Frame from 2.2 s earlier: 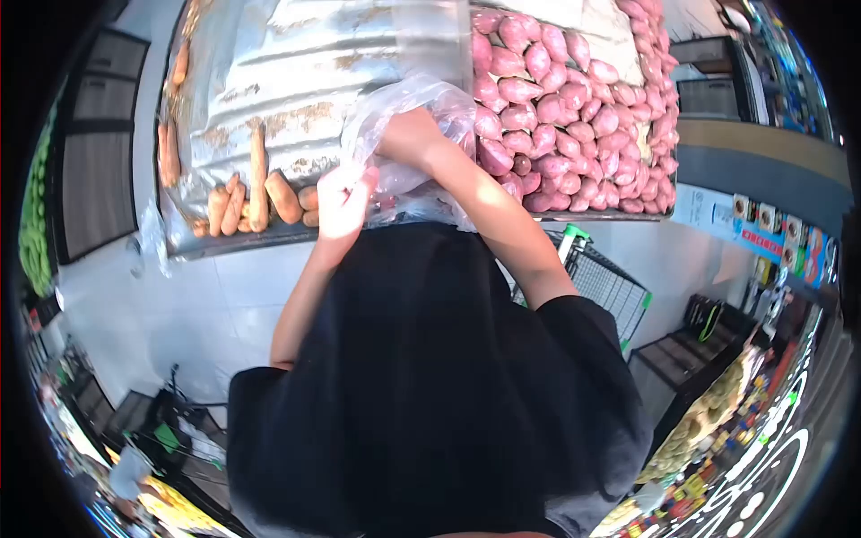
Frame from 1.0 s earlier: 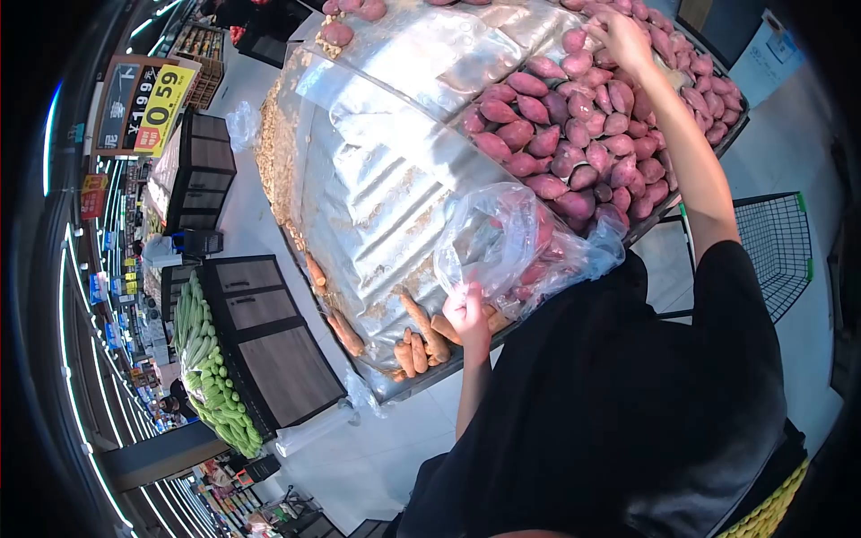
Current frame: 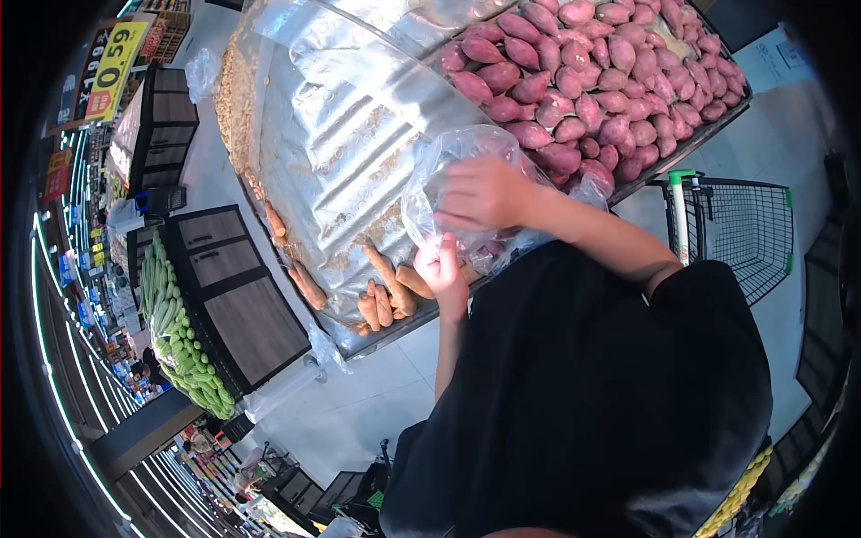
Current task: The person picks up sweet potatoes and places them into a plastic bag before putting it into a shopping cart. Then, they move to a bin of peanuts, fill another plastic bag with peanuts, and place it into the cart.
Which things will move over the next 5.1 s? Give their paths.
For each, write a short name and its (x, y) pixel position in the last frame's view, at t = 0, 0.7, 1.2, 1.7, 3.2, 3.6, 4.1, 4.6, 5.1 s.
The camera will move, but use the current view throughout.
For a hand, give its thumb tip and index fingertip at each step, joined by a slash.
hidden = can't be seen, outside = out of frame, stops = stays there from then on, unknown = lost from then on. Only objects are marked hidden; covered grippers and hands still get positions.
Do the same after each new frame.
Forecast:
clear plastic bag: (464, 188) (475, 188) (475, 188) (480, 184) (514, 195) (511, 194) (528, 191) (521, 189) (503, 193)
purple sweet potato: hidden hidden hidden hidden hidden hidden (649, 131) (661, 148) (655, 153)
left hand: (448, 234)/(456, 245) (480, 239)/(482, 249) (469, 235)/(476, 242) (465, 225)/(469, 219) (506, 245)/(502, 250) (496, 235)/(496, 238) (488, 221)/(493, 235) (481, 224)/(487, 229) (479, 226)/(483, 223)
right hand: (446, 212)/(456, 208) (463, 174)/(458, 167) (454, 182)/(462, 171) (591, 109)/(592, 116) (540, 195)/(538, 184) (522, 202)/(519, 193) (642, 132)/(642, 135) (650, 142)/(670, 141) (499, 187)/(492, 181)

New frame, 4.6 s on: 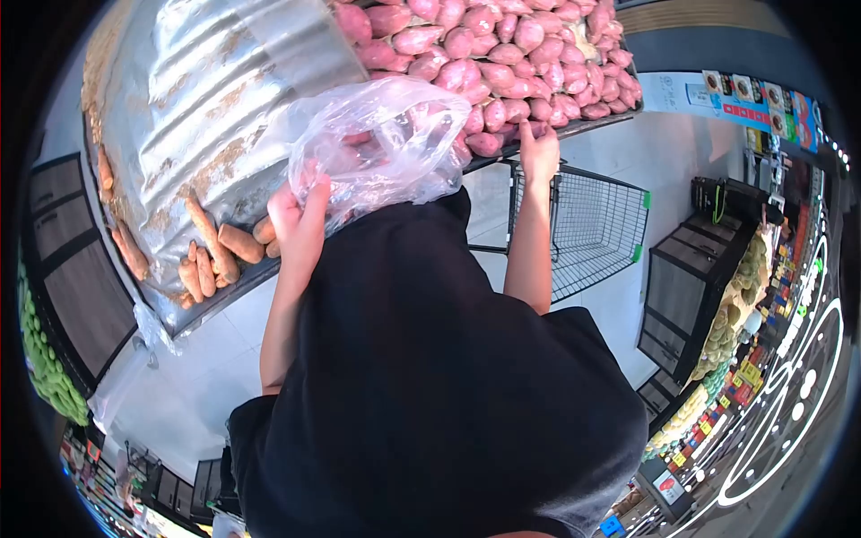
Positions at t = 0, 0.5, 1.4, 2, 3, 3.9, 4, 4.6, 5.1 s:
clear plastic bag: (377, 141) (355, 143) (374, 139) (371, 141) (360, 140) (373, 143) (370, 146) (382, 140) (380, 141)
purple sweet potato: hidden hidden hidden hidden hidden hidden (363, 179) (521, 103) (519, 105)
left hand: (322, 177)/(328, 183) (320, 179)/(324, 176) (320, 184)/(324, 190) (317, 177)/(324, 166) (317, 180)/(325, 180) (330, 174)/(337, 178) (334, 175)/(340, 186) (315, 168)/(323, 168) (309, 172)/(316, 158)
right hand: (524, 121)/(545, 125) (350, 136)/(344, 128) (335, 132)/(336, 120) (496, 94)/(502, 104) (357, 115)/(353, 103) (366, 178)/(375, 158) (363, 195)/(368, 169) (514, 114)/(516, 102) (494, 114)/(514, 86)

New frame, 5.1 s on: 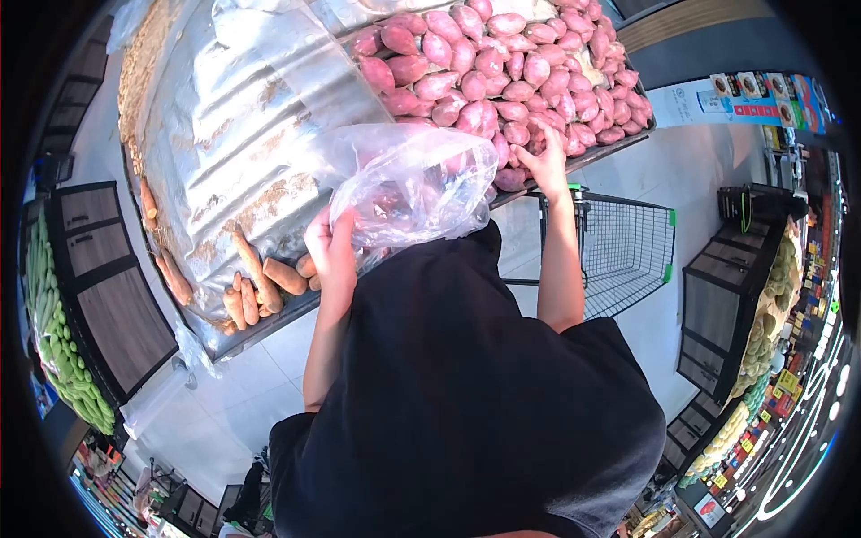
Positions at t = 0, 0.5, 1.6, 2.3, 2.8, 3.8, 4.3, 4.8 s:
clear plastic bag: (410, 182) (410, 163) (367, 172) (357, 269) (495, 284) (541, 288) (564, 305) (557, 240)
shopping cart with green trim: (619, 253) (619, 253) (619, 253) (619, 253) (623, 283) (641, 334) (609, 330) (609, 335)
purple sweet potato: hidden hidden (524, 106) (547, 126) hidden hidden hidden hidden
left hand: (349, 211)/(355, 198) (367, 200)/(375, 209) (345, 196)/(357, 201) (291, 296)/(311, 275) (470, 320)/(468, 321) (618, 314)/(612, 314) (538, 336)/(553, 324) (531, 351)/(547, 341)
right hand: (514, 150)/(529, 121) (388, 186)/(382, 175) (509, 107)/(515, 104) (407, 249)/(401, 221) (564, 308)/(570, 310) (564, 369)/(567, 369) (583, 378)/(587, 378) (545, 342)/(545, 337)

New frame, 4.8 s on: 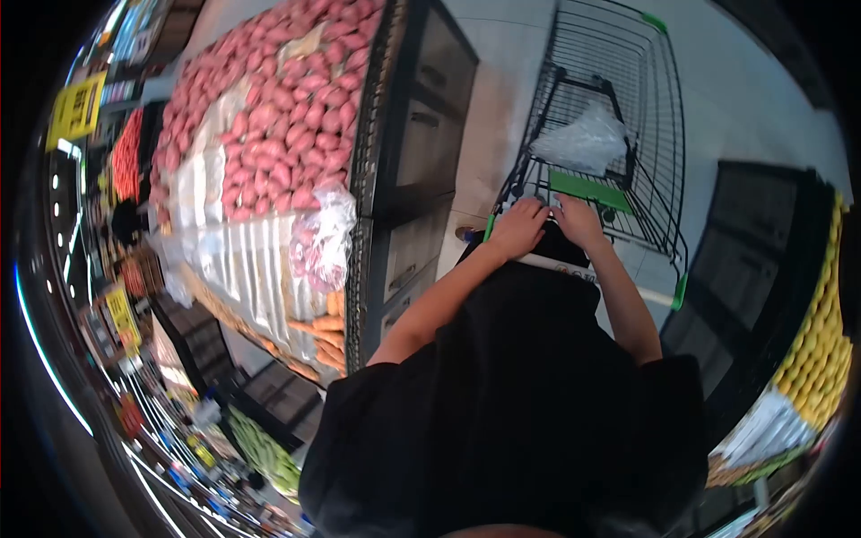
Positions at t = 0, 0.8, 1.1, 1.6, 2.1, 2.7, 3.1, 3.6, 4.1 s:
clear bag of sweet potatoes: (323, 242) (323, 242) (323, 242) (304, 262) (296, 261) (298, 253) (288, 257) (290, 267) (297, 266)
shopping cart with green trim: (603, 134) (507, 120) (499, 111) (476, 110) (459, 91) (457, 88) (444, 92) (296, 170) (296, 170)
left hand: (542, 232)/(547, 208) (453, 207)/(451, 205) (341, 216)/(326, 209) (290, 291)/(291, 291) (281, 295)/(281, 293) (278, 287)/(278, 282) (263, 279)/(271, 284) (263, 285)/(272, 291) (270, 282)/(276, 289)
right hand: (555, 210)/(559, 202) (487, 176)/(494, 170) (462, 171)/(475, 164) (442, 169)/(455, 164) (437, 155)/(447, 148) (433, 160)/(443, 147) (444, 169)/(450, 148) (294, 276)/(283, 261) (308, 247)/(300, 243)

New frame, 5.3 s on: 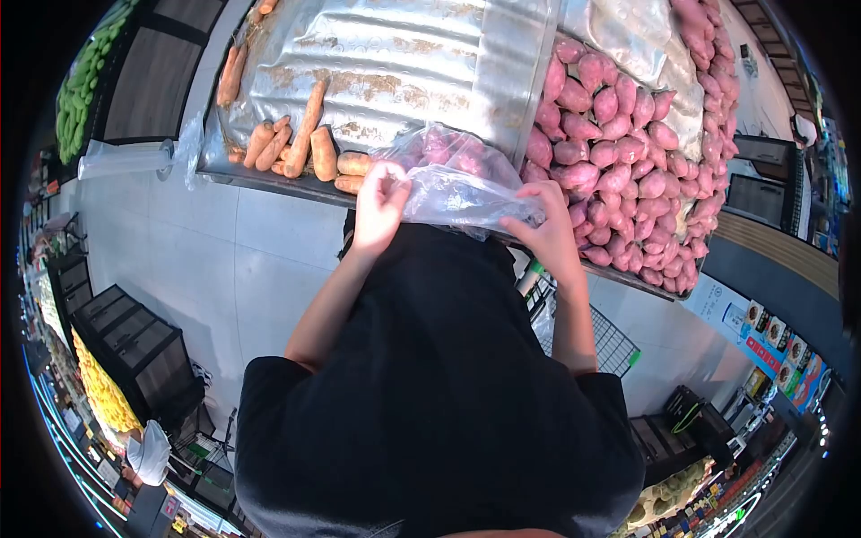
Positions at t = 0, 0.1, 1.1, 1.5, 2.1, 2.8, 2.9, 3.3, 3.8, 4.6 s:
clear bag of sweet potatoes: (453, 178) (452, 179) (461, 188) (461, 193) (467, 193) (451, 177) (447, 175) (444, 170) (440, 168) (449, 168)
purple sweet potato: hidden hidden hidden hidden (471, 171) (471, 171) (471, 171) (471, 171) (471, 171) (487, 186)
left hand: (406, 182)/(404, 179) (416, 181)/(417, 173) (404, 196)/(414, 197) (389, 181)/(403, 186) (434, 171)/(447, 175) (371, 158)/(380, 165) (371, 156)/(381, 161) (399, 151)/(402, 152) (402, 115)/(398, 122) (431, 184)/(431, 189)
right hand: (512, 214)/(524, 191) (516, 218)/(525, 195) (536, 211)/(537, 219) (558, 215)/(553, 206) (527, 197)/(516, 186) (521, 164)/(518, 152) (505, 165)/(503, 154) (507, 167)/(516, 140) (475, 192)/(487, 173) (470, 209)/(473, 158)

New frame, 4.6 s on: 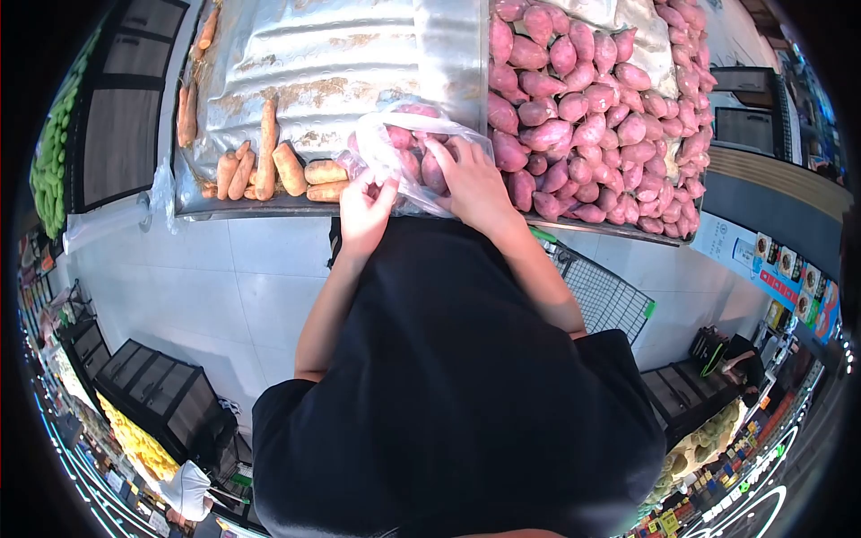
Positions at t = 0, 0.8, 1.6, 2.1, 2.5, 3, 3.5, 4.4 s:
purple sweet potato: (435, 169) (439, 174) (499, 192) stops
purple sweet potato: (408, 164) (408, 164) (408, 164) (408, 164) (418, 166) (469, 158) (518, 178) (535, 165)
left hand: (395, 176)/(397, 181) (392, 185)/(390, 193) (367, 173)/(370, 180) (377, 187)/(378, 196) (377, 192)/(376, 203) (372, 189)/(374, 195) (360, 183)/(363, 187) (362, 186)/(366, 190)
right hand: (443, 192)/(433, 140) (440, 197)/(434, 158) (490, 209)/(498, 186) (422, 171)/(423, 156) (428, 172)/(430, 153) (461, 181)/(482, 153) (509, 188)/(534, 164) (432, 163)/(437, 145)

